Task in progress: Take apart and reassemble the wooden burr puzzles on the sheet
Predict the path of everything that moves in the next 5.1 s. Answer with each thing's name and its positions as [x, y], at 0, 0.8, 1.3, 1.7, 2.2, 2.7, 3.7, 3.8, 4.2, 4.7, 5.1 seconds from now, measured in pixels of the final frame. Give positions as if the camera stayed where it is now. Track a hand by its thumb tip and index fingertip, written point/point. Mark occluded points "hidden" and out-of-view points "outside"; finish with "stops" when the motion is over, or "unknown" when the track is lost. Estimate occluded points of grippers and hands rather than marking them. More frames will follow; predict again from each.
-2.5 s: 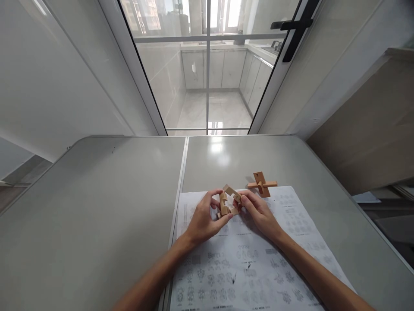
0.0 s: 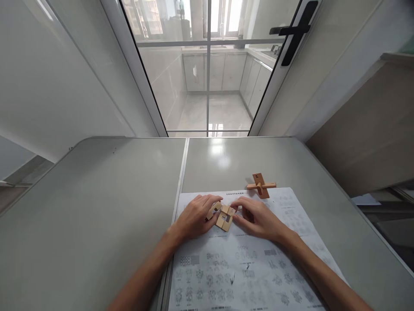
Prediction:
light wooden notched bar: [213, 210] [213, 214] [213, 217] [202, 204] [194, 198] [193, 198] [187, 197] stops
light wooden notched bar: [228, 219] [228, 220] [226, 215] [212, 198] [202, 192] [202, 192] [197, 190] stops
light wooden notched bar: [221, 217] [222, 216] [220, 215] [207, 201] [199, 196] [198, 195] [192, 194] stops
left hand: [217, 213]/[223, 203] [222, 217]/[224, 204] [227, 230]/[225, 206] [214, 207]/[207, 189] [204, 198]/[195, 186] [204, 197]/[194, 186] [221, 215]/[219, 215] [222, 219]/[220, 222] stops
right hand: [234, 216]/[231, 213] [234, 215]/[231, 212] [235, 214]/[230, 210] [235, 212]/[229, 208] [234, 210]/[230, 208] [235, 204]/[232, 206] stops

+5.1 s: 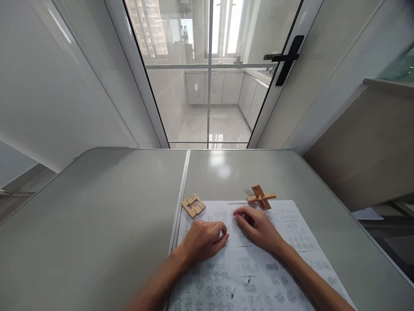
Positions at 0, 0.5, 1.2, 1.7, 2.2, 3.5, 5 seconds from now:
brown wooden plank with side notch: [261, 198] [261, 198] [259, 194] [254, 193] [252, 195] [235, 240] [230, 231]
brown wooden plank with keyhole slot: [267, 197] [267, 197] [264, 194] [252, 194] [249, 194] [235, 239] [232, 217]
brown wooden plank with side notch: [260, 195] [260, 195] [257, 191] [253, 195] [251, 198] [227, 238] [225, 220]
left hand: [223, 235]/[222, 237] [224, 235]/[223, 237] [224, 235]/[222, 238] [224, 236]/[222, 238] [224, 235]/[223, 237] [232, 282]/[239, 219] [236, 244]/[232, 236]
right hand: [237, 216]/[234, 219] [253, 198]/[244, 208] [259, 194]/[253, 200] [252, 197]/[249, 207] [249, 201]/[246, 214] [240, 253]/[260, 266] [238, 219]/[254, 250]

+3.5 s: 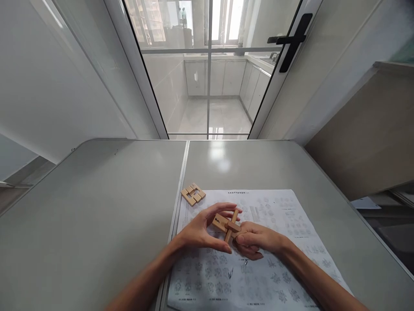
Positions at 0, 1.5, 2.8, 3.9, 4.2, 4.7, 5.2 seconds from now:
brown wooden plank with side notch: [232, 226] [227, 218] [182, 211] stops
brown wooden plank with keyhole slot: [232, 225] [230, 206] [231, 207] [225, 229] [214, 232] [179, 216] [176, 214]
brown wooden plank with side notch: [224, 225] [223, 208] [225, 202] [224, 226] [223, 229] [236, 213] [187, 209]
left hand: [228, 264]/[236, 206] [233, 230]/[229, 223] [183, 195]/[180, 195] [230, 252]/[232, 207] [218, 255]/[221, 211] [187, 232]/[179, 197] [186, 225]/[178, 201]
right hand: [236, 238]/[256, 250] [236, 207]/[250, 236] [236, 204]/[247, 232] [234, 221]/[253, 249] [234, 226]/[255, 251] [245, 214]/[264, 243] [190, 209]/[198, 234]

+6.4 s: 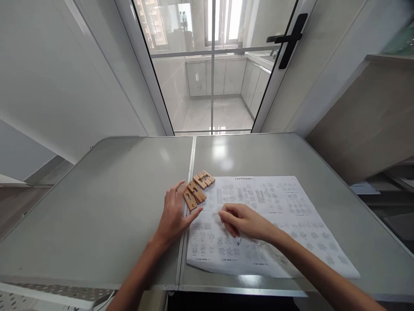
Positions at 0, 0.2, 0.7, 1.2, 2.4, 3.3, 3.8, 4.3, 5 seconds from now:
light wooden notched bar: [200, 182] [200, 182] [200, 182] [200, 182] [200, 182] [200, 182] [201, 181] [206, 182] [232, 204]
light wooden notched bar: [209, 177] [209, 177] [209, 177] [209, 177] [209, 177] [209, 177] [208, 176] [213, 175] [245, 202]
light wooden notched bar: [205, 180] [205, 180] [205, 180] [205, 180] [205, 180] [205, 180] [205, 178] [210, 178] [238, 202]
left hand: [200, 206]/[191, 185] [204, 218]/[201, 218] [204, 223]/[196, 236] [205, 224]/[197, 236] [205, 221]/[197, 234] [203, 198]/[200, 205] [210, 182]/[202, 167] [214, 180]/[210, 167] [242, 213]/[244, 188]
right hand: [216, 212]/[228, 225] [243, 214]/[254, 233] [252, 221]/[256, 237] [250, 218]/[254, 234] [244, 203]/[248, 216] [245, 202]/[249, 216] [246, 201]/[250, 216] [246, 200]/[249, 214] [251, 198]/[252, 211]

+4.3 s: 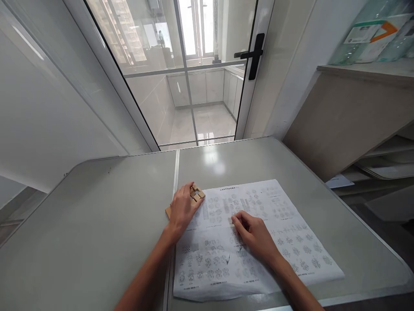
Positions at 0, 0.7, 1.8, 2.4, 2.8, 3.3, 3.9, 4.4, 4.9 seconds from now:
light wooden notched bar: [193, 200] [220, 221] [213, 210] [203, 216] [209, 207] [219, 207] [222, 214] [223, 220] [223, 224]
light wooden notched bar: [199, 192] [233, 217] [232, 217] [233, 220] [235, 217] [236, 213] [242, 210] [229, 220] [227, 223]
light wooden notched bar: [196, 195] [226, 218] stops
left hand: [200, 198]/[195, 184] [231, 230]/[229, 204] [201, 198]/[217, 203] [194, 198]/[210, 220] [213, 207]/[218, 206] [218, 209]/[221, 217] [216, 207]/[222, 214] [221, 213]/[227, 213] [222, 214]/[227, 212]
right hand: [232, 217]/[237, 231] [237, 214]/[240, 227] [239, 215]/[239, 218] [233, 231]/[227, 209] [232, 227]/[234, 206] [233, 223]/[236, 203] [238, 219]/[245, 198] [228, 231]/[231, 208] [228, 232]/[228, 207]

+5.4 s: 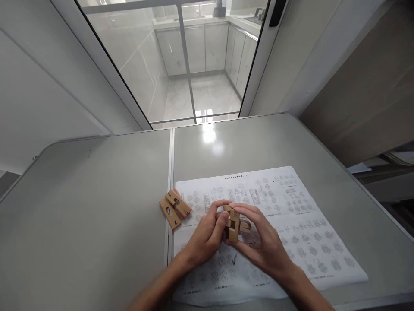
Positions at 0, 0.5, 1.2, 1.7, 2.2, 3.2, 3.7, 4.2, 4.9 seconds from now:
light wooden notched bar: [226, 224] [227, 222] [227, 224] [228, 225] [225, 224] [212, 206] [212, 213] [213, 209] [215, 210]
light wooden notched bar: [234, 225] [233, 219] [232, 219] [231, 220] [232, 222] [215, 204] stops
light wooden notched bar: [245, 226] [245, 226] [245, 226] [245, 226] [245, 226] [227, 216] [232, 214] [232, 214] [235, 211]
left hand: [227, 213]/[231, 206] [236, 224]/[234, 205] [238, 226]/[236, 208] [237, 224]/[236, 207] [234, 221]/[235, 204] [215, 200]/[217, 199] [211, 197]/[216, 200] [223, 215]/[218, 197] [231, 219]/[220, 200]
right hand: [231, 237]/[233, 211] [232, 235]/[232, 210] [231, 236]/[231, 213] [231, 236]/[232, 212] [233, 233]/[233, 212] [233, 224]/[235, 213] [238, 220]/[237, 220] [242, 217]/[237, 217] [246, 213]/[240, 206]

